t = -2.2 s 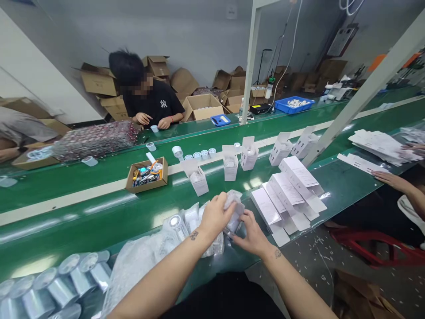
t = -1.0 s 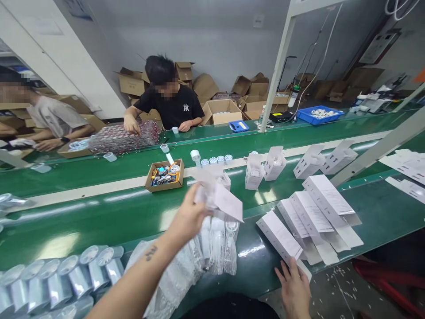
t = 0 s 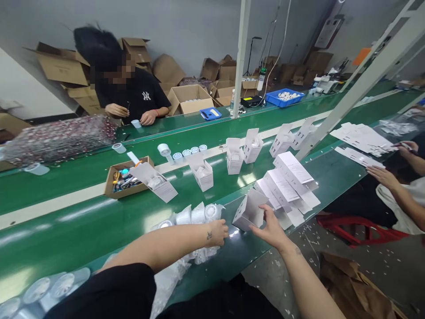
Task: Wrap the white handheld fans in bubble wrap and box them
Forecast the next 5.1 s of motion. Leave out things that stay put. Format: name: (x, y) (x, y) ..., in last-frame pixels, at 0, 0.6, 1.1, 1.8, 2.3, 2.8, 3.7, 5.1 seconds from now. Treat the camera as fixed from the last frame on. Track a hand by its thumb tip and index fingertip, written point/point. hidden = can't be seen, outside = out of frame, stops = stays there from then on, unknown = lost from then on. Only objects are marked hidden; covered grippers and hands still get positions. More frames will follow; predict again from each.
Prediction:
white carton: (250, 211) (236, 209) (232, 210) (227, 208) (126, 198) (140, 191) stops
white carton: (296, 170) (296, 170) (296, 170) (297, 174) (279, 182) (226, 218) (226, 219) (116, 204)
white carton: hidden hidden hidden hidden hidden (293, 178) (293, 178) (222, 215)
bubble-wrapped fan: (213, 223) (227, 221) (227, 213) (227, 211) (136, 194) (143, 186) (143, 186) hidden
bubble-wrapped fan: (199, 222) (199, 222) (199, 222) (199, 222) (199, 222) (191, 235) (222, 217) (119, 199)
bubble-wrapped fan: (184, 219) (184, 219) (184, 219) (184, 219) (184, 219) (184, 219) (184, 219) (186, 239)
left hand: (219, 240)/(225, 240) (224, 225)/(225, 214) (218, 222)/(226, 210) (227, 226)/(230, 227) (140, 208)/(143, 209) (212, 240)/(211, 242) (221, 221)/(221, 211) (176, 232)/(181, 230)
right hand: (252, 225)/(258, 207) (231, 230)/(239, 210) (220, 227)/(233, 202) (291, 193)/(304, 193) (287, 200)/(287, 198) (231, 228)/(232, 215) (225, 233)/(229, 213) (225, 230)/(229, 229)

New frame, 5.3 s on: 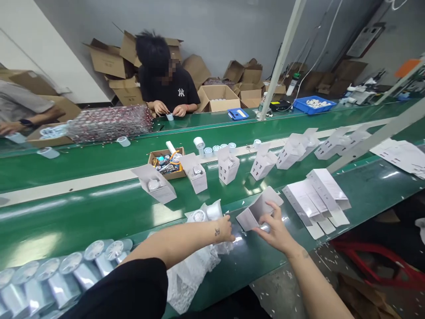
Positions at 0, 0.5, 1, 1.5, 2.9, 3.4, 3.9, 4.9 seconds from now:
white carton: (259, 211) (255, 200) (260, 205) (255, 204) (174, 182) stops
white carton: (329, 186) (329, 186) (329, 186) (329, 186) (245, 220) (244, 216) (249, 210) (120, 203)
white carton: hidden hidden hidden hidden (330, 189) (330, 189) (330, 189) (281, 207)
bubble-wrapped fan: (219, 225) (234, 201) (257, 207) hidden (137, 184) (137, 184) (137, 184) hidden
bubble-wrapped fan: (201, 219) (201, 219) (201, 219) (201, 219) (200, 230) (233, 212) (243, 207) (103, 202)
left hand: (232, 244)/(234, 242) (230, 194)/(222, 186) (264, 209)/(260, 201) (258, 225)/(259, 210) (211, 242)/(218, 241) (233, 211)/(228, 206) (248, 212)/(247, 208) (119, 212)/(119, 212)
right hand: (257, 227)/(259, 225) (255, 225)/(255, 212) (260, 225)/(263, 216) (290, 216)/(295, 209) (250, 236)/(250, 218) (247, 232)/(251, 215) (249, 231)/(250, 211) unknown

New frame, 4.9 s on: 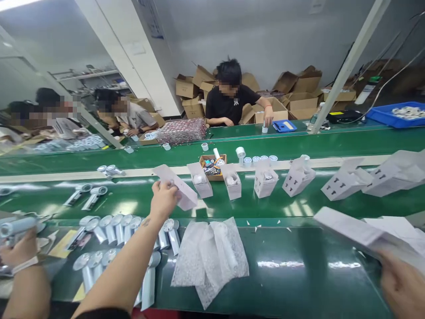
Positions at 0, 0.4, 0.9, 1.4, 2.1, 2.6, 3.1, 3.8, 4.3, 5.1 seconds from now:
white carton: (179, 189) (195, 181) stops
white carton: (329, 239) (293, 239) (285, 229) (273, 214) (278, 220) (275, 227) (272, 214) (181, 190) (204, 187) (204, 187)
bubble-wrapped fan: (170, 185) (186, 178) (186, 178) (186, 178) hidden hidden hidden hidden hidden hidden
bubble-wrapped fan: (227, 246) (229, 246) (240, 226) (267, 218) (276, 228) (276, 224) (277, 227) (175, 192) hidden hidden
white handheld fan: hidden hidden hidden hidden hidden hidden (146, 287) (143, 276) (206, 258) (230, 290)
bubble wrap bag: hidden hidden hidden hidden hidden hidden hidden (169, 267) (169, 267) (218, 271)
left hand: (178, 195)/(178, 195) (213, 222)/(222, 216) (235, 232)/(239, 224) (263, 220)/(260, 206) (273, 250)/(282, 225) (267, 237)/(273, 217) (275, 253)/(275, 232) (153, 289)/(148, 303) (218, 277)/(219, 277) (224, 267)/(227, 273)

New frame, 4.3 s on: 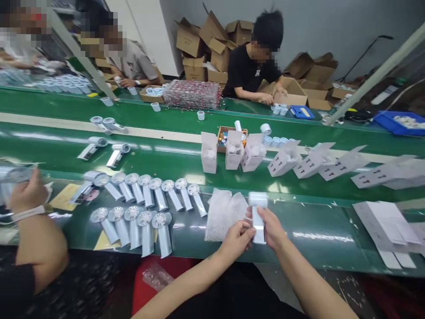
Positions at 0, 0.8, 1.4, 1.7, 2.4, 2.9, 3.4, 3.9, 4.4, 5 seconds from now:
white handheld fan: (258, 215) (286, 240) (311, 261) (299, 257) (321, 267) (283, 220) (291, 219) stops
white handheld fan: (162, 232) (162, 232) (162, 232) (162, 232) (162, 232) (167, 229) (258, 227) (260, 247) (278, 246) (288, 246)
bubble wrap bag: (238, 213) (278, 224) (296, 217) (287, 229) (330, 272) (283, 226) (292, 221) stops
bubble wrap bag: (218, 215) (218, 215) (218, 215) (218, 215) (218, 215) (218, 215) (222, 216) (231, 212) (243, 207) (271, 226)
left hand: (257, 233)/(253, 233) (263, 225)/(263, 230) (274, 237)/(276, 241) (263, 240)/(268, 241) (316, 284)/(320, 291) (173, 235)/(170, 247) (236, 244)/(233, 234) (237, 227)/(239, 233) (263, 245)/(270, 246) (272, 239)/(274, 244)

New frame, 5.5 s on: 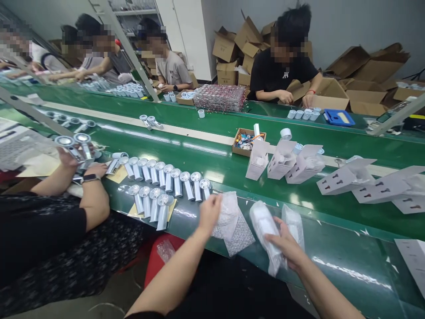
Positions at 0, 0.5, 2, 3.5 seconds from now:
white handheld fan: (267, 232) (279, 220) stops
white handheld fan: (207, 190) (232, 202) (278, 261) (320, 230)
bubble wrap bag: (267, 236) (282, 225) stops
bubble wrap bag: (226, 215) (226, 215) (260, 215) (320, 235)
left hand: (230, 207)/(229, 214) (228, 210)/(226, 221) (274, 248)/(277, 252) (211, 186)/(210, 193)
right hand: (263, 232)/(269, 219) (253, 212)/(253, 210) (280, 243)/(279, 238) (317, 225)/(331, 221)

